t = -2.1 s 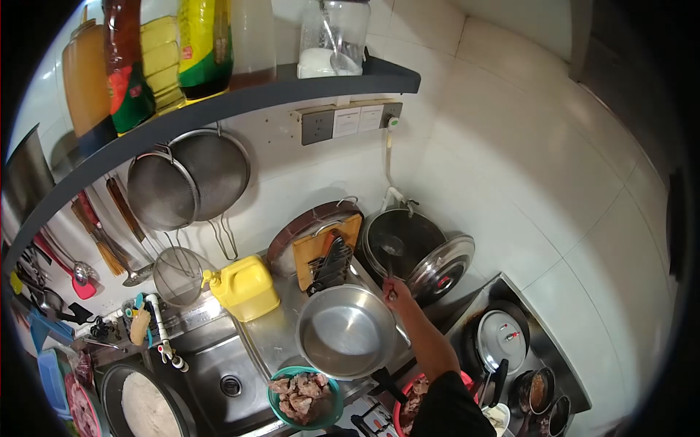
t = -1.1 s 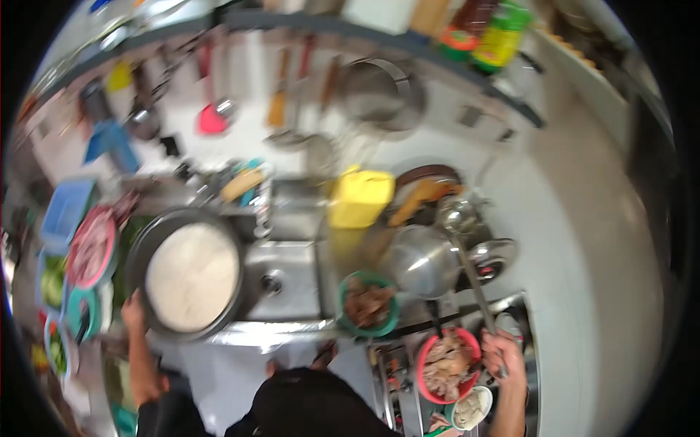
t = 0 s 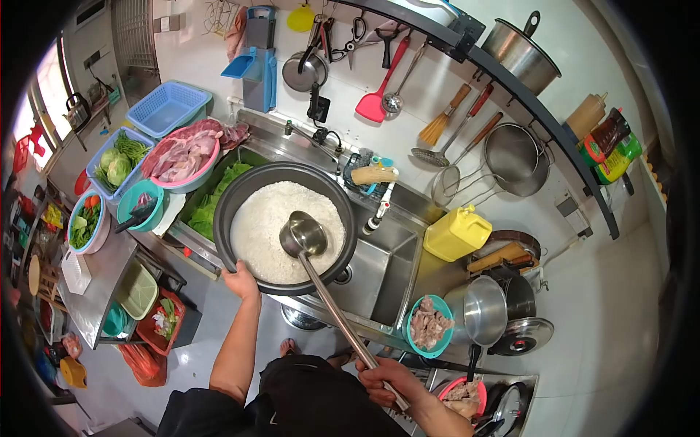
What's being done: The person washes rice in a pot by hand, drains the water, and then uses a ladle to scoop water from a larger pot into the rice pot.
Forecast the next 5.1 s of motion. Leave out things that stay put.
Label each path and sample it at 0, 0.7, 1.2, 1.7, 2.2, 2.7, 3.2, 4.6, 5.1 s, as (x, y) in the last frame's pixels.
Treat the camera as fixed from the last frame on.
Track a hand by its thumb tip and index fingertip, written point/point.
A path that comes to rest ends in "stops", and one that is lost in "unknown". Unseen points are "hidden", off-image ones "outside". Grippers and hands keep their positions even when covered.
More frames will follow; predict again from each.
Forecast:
long-handled steel ladle: (322, 290) (336, 279) (343, 266) (398, 271) (538, 321) (523, 304) (517, 303) (403, 282) (322, 265)
left hand: (239, 261)/(234, 260) (240, 260)/(234, 260) (239, 258)/(234, 260) (238, 256)/(232, 263) (226, 251)/(217, 265) (239, 246)/(222, 255) (234, 237)/(213, 247) (224, 228)/(212, 232) (223, 229)/(212, 234)
right hand: (366, 373)/(360, 370) (378, 357)/(368, 357) (408, 364)/(396, 372) (438, 377)/(435, 368) (524, 378)/(521, 373) (511, 306)/(508, 309) (512, 306)/(514, 310) (442, 382)/(436, 377) (376, 327)/(366, 330)

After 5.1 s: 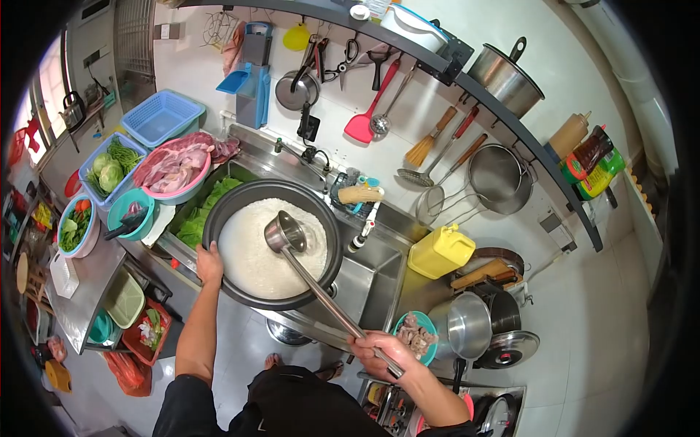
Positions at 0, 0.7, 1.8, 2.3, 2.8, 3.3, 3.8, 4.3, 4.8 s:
long-handled steel ladle: (310, 281) (322, 249) (519, 325) (514, 321) (510, 317) (538, 328) (464, 316) (332, 294) (315, 271)
dark round pot of rice: (272, 245) (273, 246) (257, 241) (258, 241) (260, 240) (256, 241) (272, 244) stops
left hand: (213, 242)/(201, 247) (213, 242)/(201, 246) (203, 234)/(182, 236) unknown
right hand: (361, 340)/(351, 343) (370, 342)/(363, 348) (510, 341)/(508, 346) unknown

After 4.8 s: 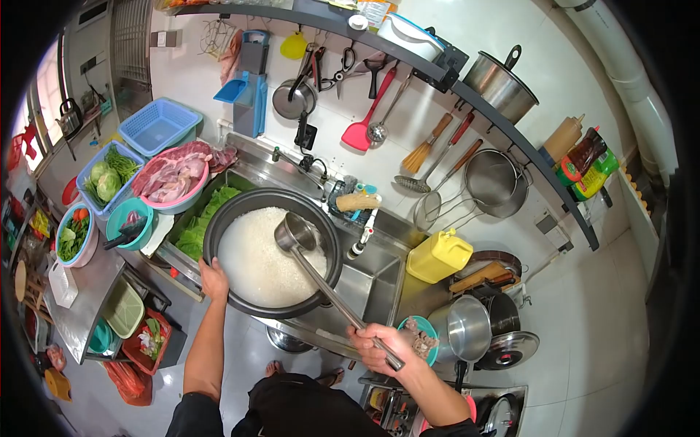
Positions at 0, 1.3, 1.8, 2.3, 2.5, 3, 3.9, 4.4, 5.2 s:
long-handled steel ladle: (318, 280) (434, 307) (522, 324) (504, 319) (499, 317) (520, 323) (451, 319) (380, 289) (372, 255)
dark round pot of rice: (272, 253) (271, 254) (257, 251) (262, 251) (265, 251) (260, 250) (273, 254) stops
right hand: (364, 330)/(354, 332) (461, 400)/(459, 391) (507, 351)/(505, 352) unknown

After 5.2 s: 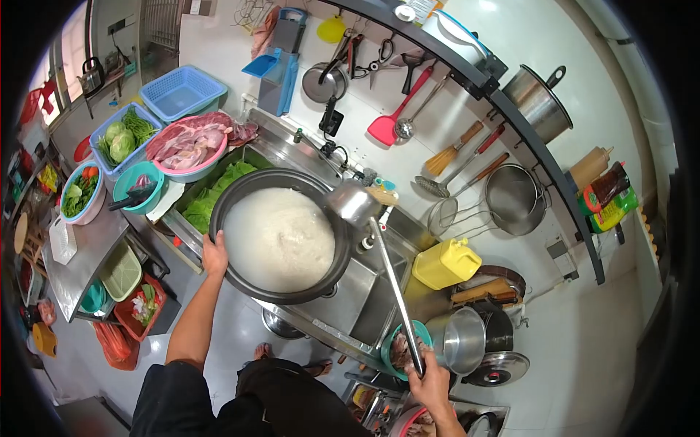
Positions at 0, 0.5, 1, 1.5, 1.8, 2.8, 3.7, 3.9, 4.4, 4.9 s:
long-handled steel ladle: (384, 253) (504, 338) (509, 336) (506, 334) (504, 333) (494, 338) (397, 280) (403, 274) (373, 240) (351, 219)
dark round pot of rice: (280, 236) (277, 236) (261, 231) (273, 234) (269, 233) (279, 236) stops
left hand: (220, 231)/(207, 233) (216, 230)/(204, 231) (209, 228)/(188, 234) (231, 274)/(206, 259) (225, 255)/(201, 242) (221, 214)/(208, 219) (226, 249)/(220, 255) (226, 250)/(220, 255) (223, 246)/(219, 255) (221, 246)/(220, 254)
right hand: (409, 371)/(421, 359) (470, 410)/(469, 404) (493, 344)/(490, 347) (485, 334)/(486, 336) (492, 342)/(493, 346) (486, 420)/(483, 415) (414, 367)/(414, 362) (416, 360)/(415, 357) (396, 334)/(398, 332) (405, 341)/(413, 326)

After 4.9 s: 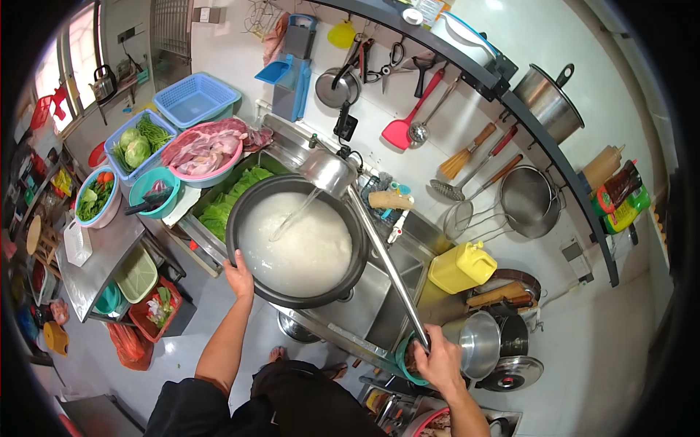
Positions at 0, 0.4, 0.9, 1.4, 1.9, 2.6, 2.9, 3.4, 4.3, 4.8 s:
long-handled steel ladle: (366, 224) (463, 284) (523, 349) (517, 342) (520, 340) (523, 337) (524, 346) (528, 355) (424, 309) (376, 252)
dark round pot of rice: (297, 241) (300, 241) (298, 242) (280, 239) (291, 240) (293, 240) (290, 240) (295, 242) stops
left hand: (237, 250)/(236, 258) (239, 250)/(234, 259) (241, 251)/(233, 257) (241, 274)/(238, 275) (256, 281)/(253, 293) (247, 271)/(227, 275) (230, 240)/(213, 236) (240, 231)/(230, 230) (257, 272)/(247, 273) (233, 239)/(222, 238)
right hand: (419, 345)/(427, 330) (454, 391)/(453, 386) (497, 386)/(491, 387) (503, 355)/(502, 355) (496, 349)/(498, 349) (516, 352)/(516, 355) (520, 360)/(520, 364) (522, 379)/(521, 381) (447, 400)/(438, 393) (386, 333)/(386, 330)

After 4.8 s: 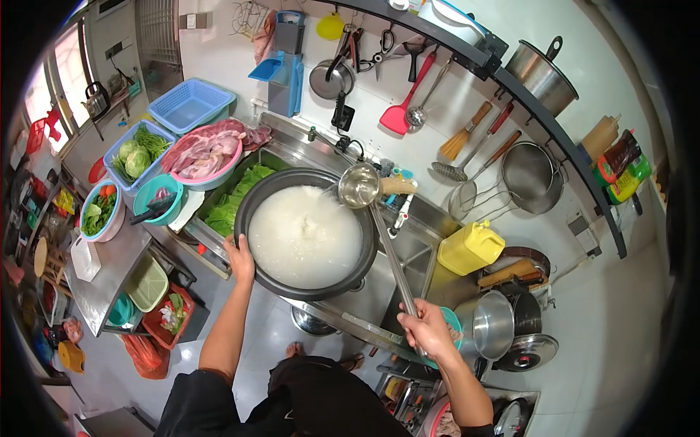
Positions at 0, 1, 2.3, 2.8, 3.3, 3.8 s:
long-handled steel ladle: (384, 236) (455, 246) (526, 320) (529, 319) (532, 317) (538, 326)
left hand: (241, 237)/(230, 237) (251, 251)/(246, 252) (265, 271)/(248, 279) (262, 270)/(245, 281) (262, 264)/(239, 269) (251, 226)/(233, 224)
right hand: (400, 316)/(400, 313) (453, 363)/(457, 347) (514, 329)/(515, 331) (517, 322)/(518, 324) (529, 332)/(528, 336) (539, 345)/(539, 349)

